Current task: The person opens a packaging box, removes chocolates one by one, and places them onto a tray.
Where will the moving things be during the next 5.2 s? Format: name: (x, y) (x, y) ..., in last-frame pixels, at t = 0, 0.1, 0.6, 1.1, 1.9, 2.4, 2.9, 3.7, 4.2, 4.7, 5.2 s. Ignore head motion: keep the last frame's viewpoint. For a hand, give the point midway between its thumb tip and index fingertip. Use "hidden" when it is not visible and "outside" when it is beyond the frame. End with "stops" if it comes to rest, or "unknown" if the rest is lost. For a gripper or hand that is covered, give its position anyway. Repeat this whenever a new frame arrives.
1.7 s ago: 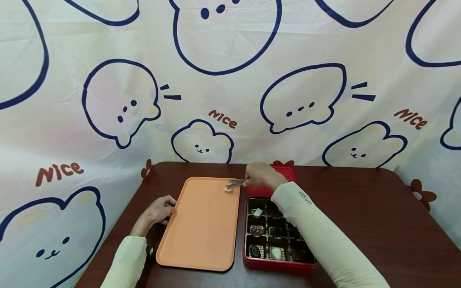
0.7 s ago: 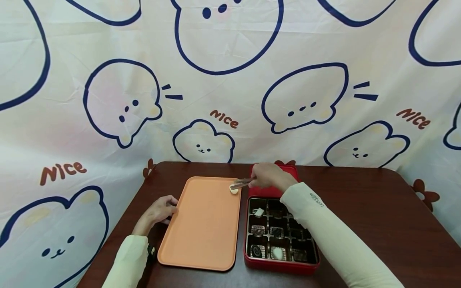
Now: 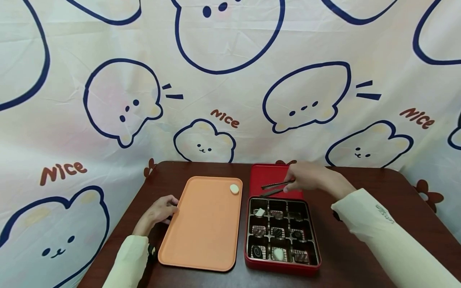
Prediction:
metal tongs: (275, 189) (280, 191) (288, 203) (288, 206) (285, 208) (285, 208) (285, 207) (286, 199) (273, 190) (255, 182) (241, 179)
square brown chocolate: (277, 214) (277, 214) (277, 214) (277, 214) (277, 214) (277, 214) (276, 213) (275, 204) (262, 195) (245, 187) (232, 183)
right hand: (282, 194) (286, 196) (297, 206) (297, 208) (292, 210) (292, 211) (294, 210) (297, 200) (283, 194) (265, 184) (251, 181)

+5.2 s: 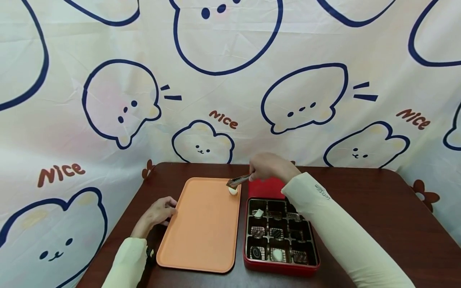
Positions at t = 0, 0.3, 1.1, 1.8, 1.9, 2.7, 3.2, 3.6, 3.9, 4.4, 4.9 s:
metal tongs: (240, 180) (234, 181) (225, 185) (224, 187) (223, 187) (228, 183) (246, 180) (257, 190) (260, 196) (262, 200) (261, 204)
square brown chocolate: (231, 184) (225, 185) (218, 189) (216, 191) stops
right hand: (250, 182) (242, 183) (232, 187) (229, 187) (229, 188) (235, 185) (255, 181) (266, 190) (267, 196) (269, 199) (269, 200)

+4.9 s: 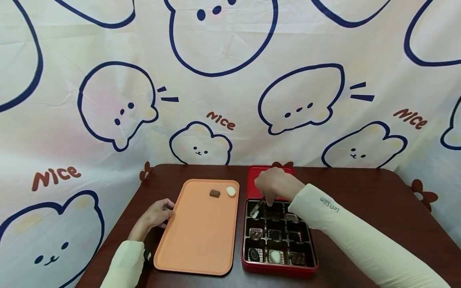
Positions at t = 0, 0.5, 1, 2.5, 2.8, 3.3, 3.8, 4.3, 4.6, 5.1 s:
metal tongs: (259, 206) (259, 206) (260, 207) (260, 195) (256, 190) (244, 187) (238, 191) (236, 195) stops
square white chocolate: (255, 214) (255, 213) (255, 213) (252, 202) (247, 197) (236, 193) (229, 197) (228, 202) stops
right hand: (266, 201) (265, 203) (265, 204) (270, 195) (265, 191) (254, 188) (245, 192) (242, 196) stops

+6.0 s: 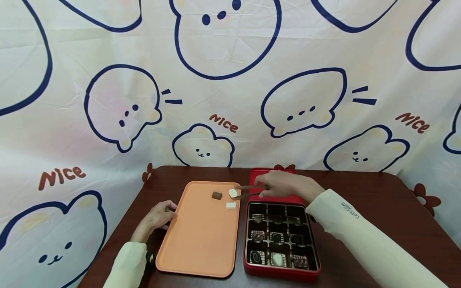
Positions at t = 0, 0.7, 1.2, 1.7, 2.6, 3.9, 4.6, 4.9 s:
metal tongs: (248, 191) (269, 212) (270, 225) (268, 226) (264, 229) (265, 227) (269, 219) (265, 216)
ridged brown chocolate: (257, 235) (257, 235) (257, 235) (257, 235) (257, 235) (258, 234) (259, 226) (255, 222)
right hand: (253, 195) (273, 214) (275, 225) (272, 226) (273, 229) (270, 228) (278, 224) (274, 220)

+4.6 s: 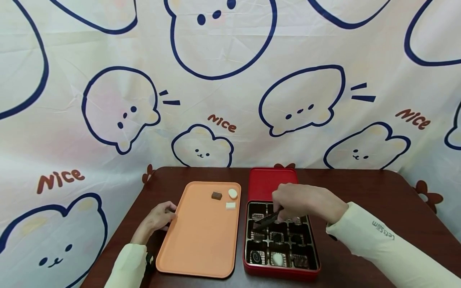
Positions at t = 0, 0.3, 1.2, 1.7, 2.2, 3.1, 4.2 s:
metal tongs: (267, 219) (264, 216) (247, 202) (235, 199) (227, 200) (224, 202) (233, 199)
ridged brown chocolate: (258, 226) (254, 222) (236, 210) (226, 205) (218, 205) stops
right hand: (276, 224) (272, 220) (255, 207) (243, 203) (232, 203) (231, 205) (239, 204)

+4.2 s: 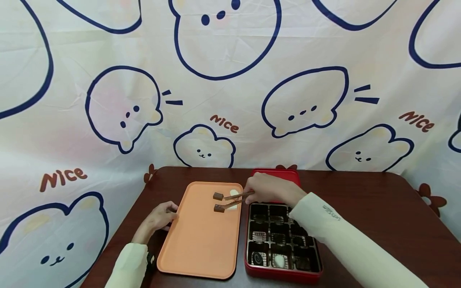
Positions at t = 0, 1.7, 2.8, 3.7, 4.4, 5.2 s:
metal tongs: (236, 199) (291, 227) (289, 231) (292, 224) (274, 206) (246, 205)
dark chocolate piece: (278, 238) (278, 238) (279, 237) (279, 231) (260, 214) (234, 214)
right hand: (242, 204) (297, 230) (293, 234) (298, 229) (283, 211) (253, 210)

